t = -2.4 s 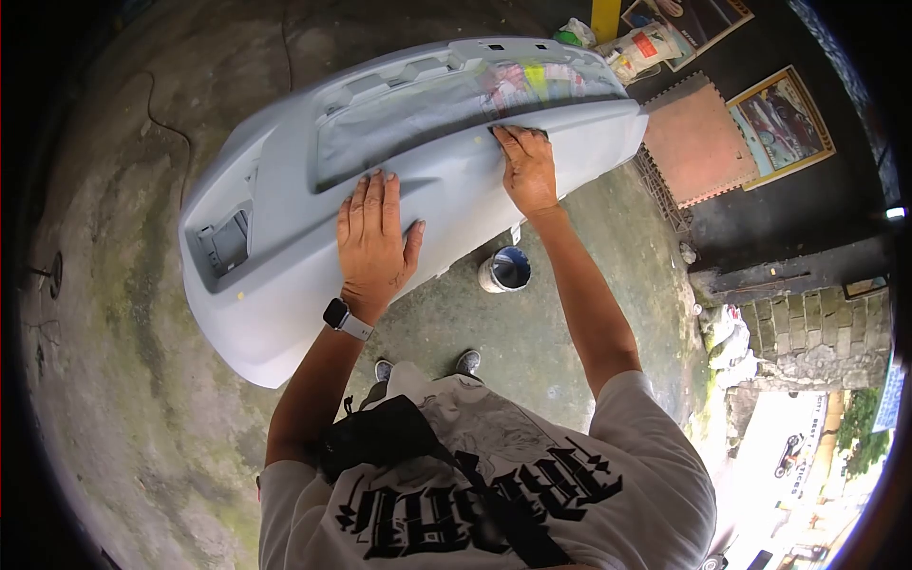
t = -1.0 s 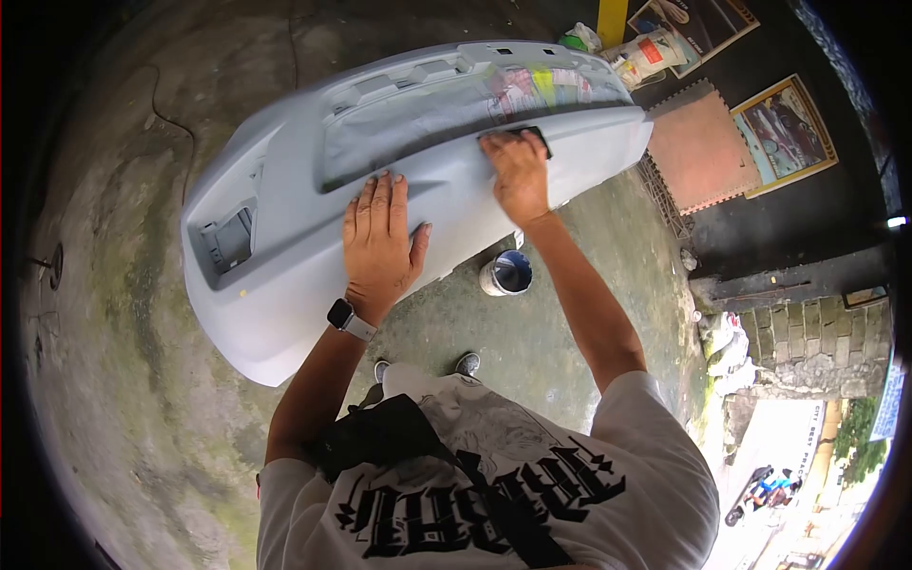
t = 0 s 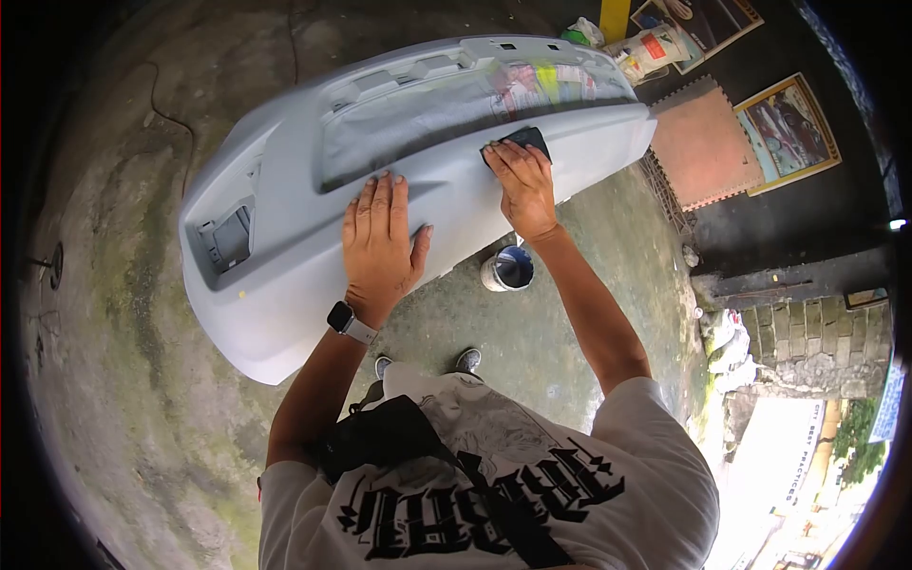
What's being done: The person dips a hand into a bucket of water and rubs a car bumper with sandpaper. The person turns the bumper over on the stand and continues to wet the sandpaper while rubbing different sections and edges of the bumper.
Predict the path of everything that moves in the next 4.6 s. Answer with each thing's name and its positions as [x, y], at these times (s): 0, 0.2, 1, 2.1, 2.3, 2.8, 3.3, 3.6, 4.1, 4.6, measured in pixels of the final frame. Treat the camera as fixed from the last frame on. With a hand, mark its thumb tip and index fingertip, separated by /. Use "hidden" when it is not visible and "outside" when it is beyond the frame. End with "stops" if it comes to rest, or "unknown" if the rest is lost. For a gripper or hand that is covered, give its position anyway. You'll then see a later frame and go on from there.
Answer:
dark folded sandpaper: [519, 145] [519, 136] [541, 138] [575, 139] [574, 138] [574, 134] [444, 155] [463, 175] [477, 191] [444, 218]
left hand: [422, 225]/[398, 177] [424, 226]/[399, 178] [424, 224]/[395, 175] [439, 217]/[423, 172] [490, 192]/[487, 152] [472, 183]/[463, 143] [408, 229]/[346, 180] [397, 241]/[347, 184] [388, 241]/[354, 185] [388, 236]/[354, 181]
right hand: [505, 176]/[486, 149] [507, 165]/[485, 139] [513, 163]/[499, 131] [552, 151]/[553, 127] [550, 155]/[553, 128] [549, 156]/[551, 126] [438, 202]/[419, 176] [440, 214]/[438, 177] [447, 222]/[459, 185] [419, 251]/[429, 216]

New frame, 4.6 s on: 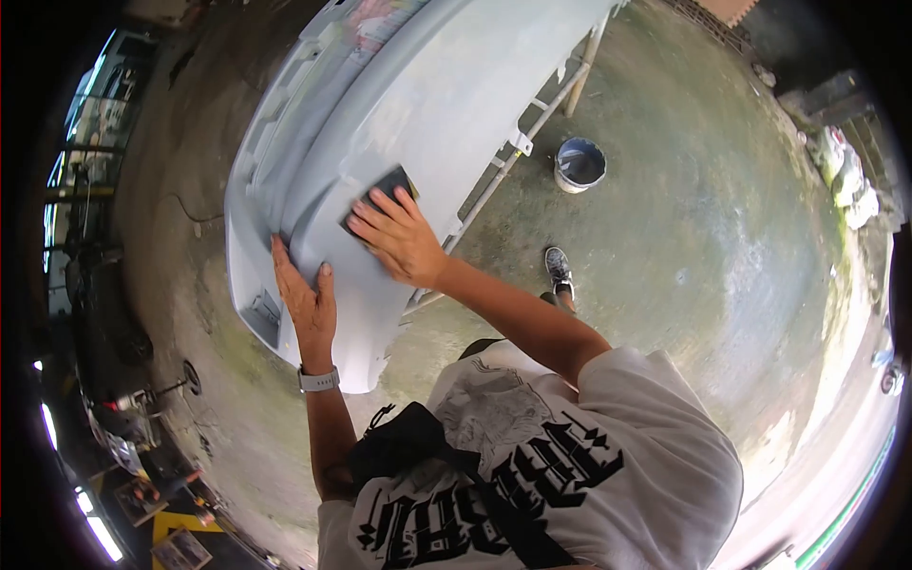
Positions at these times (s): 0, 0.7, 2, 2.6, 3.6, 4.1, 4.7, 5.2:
dark folded sandpaper: [380, 201] [449, 183] [415, 186] [598, 212] [561, 198] [578, 136] [591, 128] [601, 185]
left hand: [326, 261]/[275, 238] [313, 262]/[277, 236] [325, 264]/[271, 241] [394, 315]/[362, 307] [556, 226]/[556, 231] [654, 336]/[654, 342] [627, 340]/[622, 350] [646, 385]/[642, 390]
right hand: [381, 243]/[357, 214] [421, 223]/[416, 193] [433, 161]/[421, 141] [610, 188]/[599, 185] [547, 191]/[537, 197] [570, 137]/[560, 137] [586, 130]/[572, 130] [594, 187]/[584, 182]

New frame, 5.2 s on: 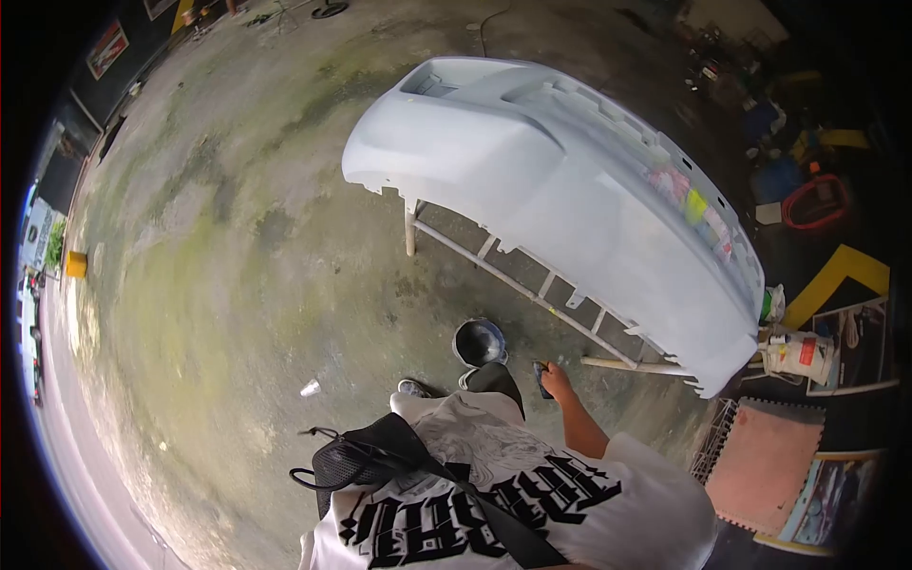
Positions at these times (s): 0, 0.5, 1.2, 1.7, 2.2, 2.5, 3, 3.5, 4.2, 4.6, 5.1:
dark folded sandpaper: [543, 379] [502, 381] [421, 305] [416, 300] [420, 298] [439, 263] [436, 115] [485, 130] [450, 113] [493, 113] [474, 109]
left hand: [358, 457]/[350, 455] [307, 390]/[302, 387] [251, 355]/[250, 352] [279, 295]/[274, 290] [284, 297]/[279, 288] [320, 254]/[318, 234] [389, 121]/[398, 81] [386, 128]/[405, 93] [386, 127]/[406, 92] unknown
right hand: [541, 372]/[542, 364] [501, 371]/[499, 369] [421, 296]/[424, 291] [415, 299]/[416, 296] [418, 295]/[426, 295] [439, 262]/[447, 256] [411, 123]/[418, 98] [458, 139]/[476, 117] [434, 123]/[442, 103] [470, 119]/[485, 107] [449, 113]/[462, 104]

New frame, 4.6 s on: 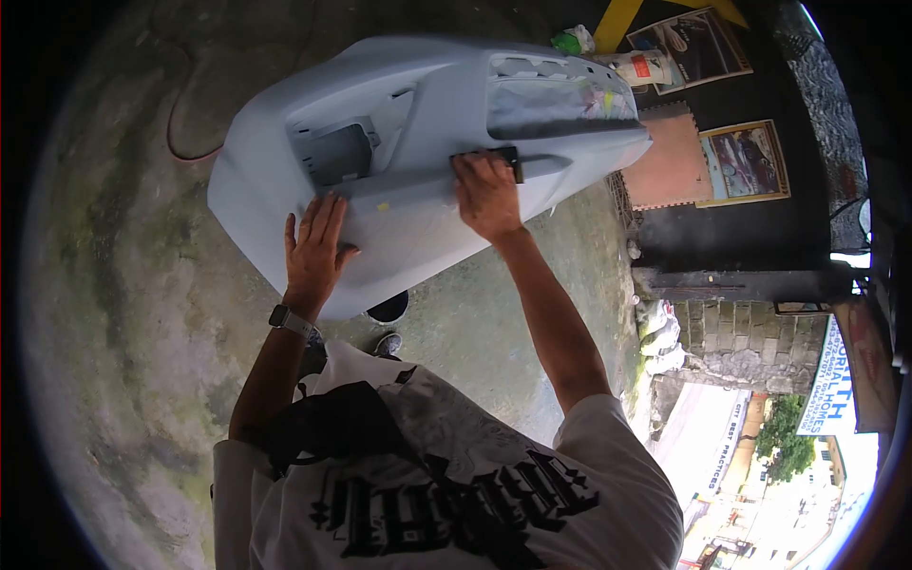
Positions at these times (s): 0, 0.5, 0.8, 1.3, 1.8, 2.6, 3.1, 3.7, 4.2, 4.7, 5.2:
dark folded sandpaper: [496, 162] [468, 167] [488, 162] [413, 177] [398, 201] [552, 178] [558, 191] [554, 206] [470, 232] [504, 295] [534, 316]
right hand: [469, 179]/[470, 154] [437, 186]/[436, 165] [452, 181]/[451, 171] [382, 202]/[379, 189] [380, 241]/[365, 213] [513, 194]/[527, 166] [533, 185]/[557, 172] [550, 218]/[554, 198] [497, 255]/[494, 238] [508, 291]/[515, 274] [532, 329]/[544, 315]

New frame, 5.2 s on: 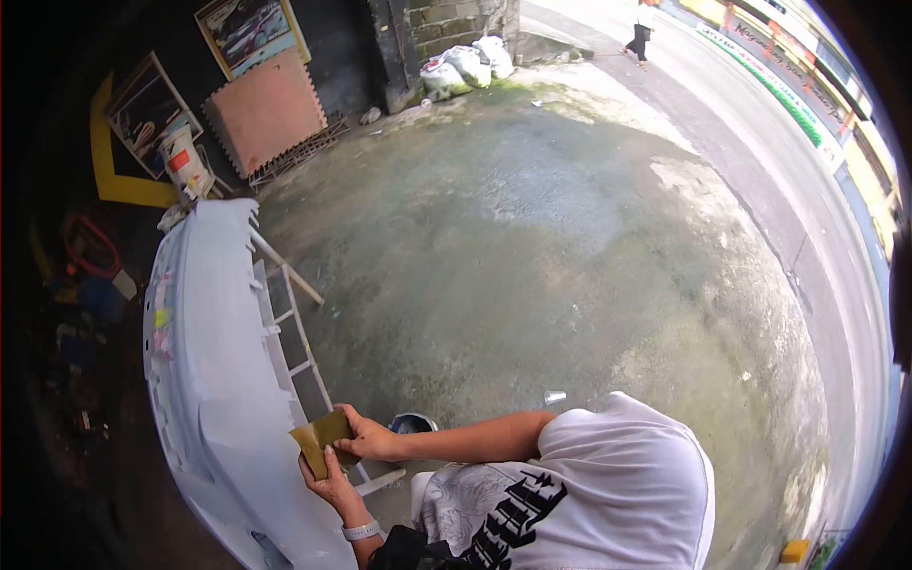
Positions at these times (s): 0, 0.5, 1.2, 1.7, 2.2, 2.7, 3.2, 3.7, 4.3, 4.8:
dark folded sandpaper: [323, 440] [356, 432] [371, 469] [406, 437] [421, 435] [232, 438] [265, 490] [303, 514] [314, 506] [318, 502]
left hand: [325, 448]/[309, 441] [334, 449]/[341, 426] [290, 506]/[278, 497] [256, 507]/[233, 509] [249, 535]/[226, 537] [249, 516]/[237, 501] [249, 517]/[238, 501] [266, 516]/[238, 502] stops
right hand: [335, 443]/[329, 411] [363, 443]/[357, 415] [386, 476]/[352, 464] [404, 440]/[408, 438] [414, 429]/[412, 428] [251, 454]/[227, 429] [265, 514]/[254, 486] [301, 536]/[291, 510] [316, 525]/[316, 495] [314, 517]/[315, 485]

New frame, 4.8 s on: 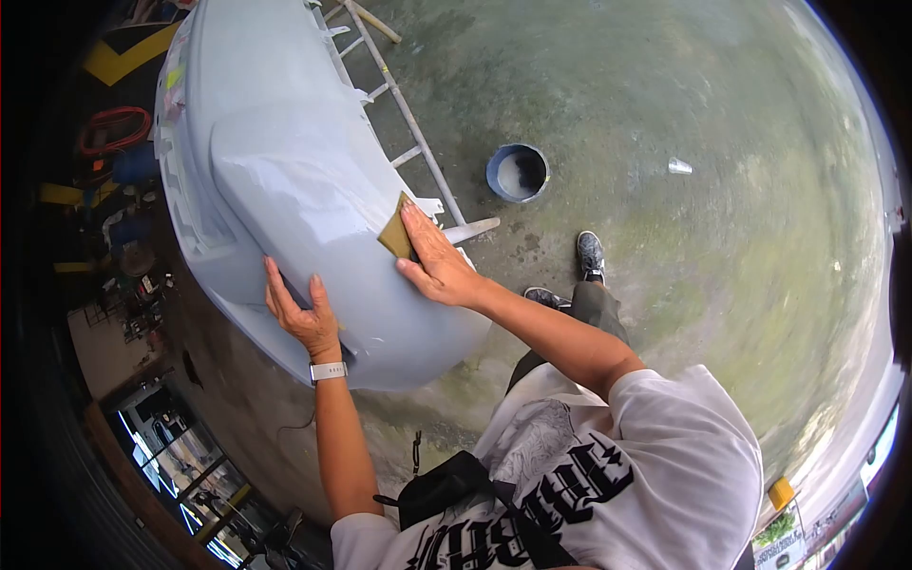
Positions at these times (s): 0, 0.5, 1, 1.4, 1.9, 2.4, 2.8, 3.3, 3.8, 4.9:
dark folded sandpaper: [402, 231] [369, 169] [370, 275] [426, 375] [447, 385] [382, 343] [350, 302] [345, 306] [311, 251] [343, 300]
left hand: [313, 274]/[268, 261] [309, 275]/[267, 258] [329, 300]/[304, 276] [409, 365]/[411, 347] [436, 382]/[423, 374] [374, 383]/[329, 374] [390, 367]/[333, 364] stops
right hand: [394, 259]/[401, 202] [373, 210]/[374, 168] [413, 312]/[372, 261] [434, 388]/[429, 342] [435, 379]/[431, 360] [372, 337]/[350, 319] [377, 317]/[354, 324] [377, 318]/[356, 330] [348, 268]/[320, 277] [381, 313]/[356, 326]

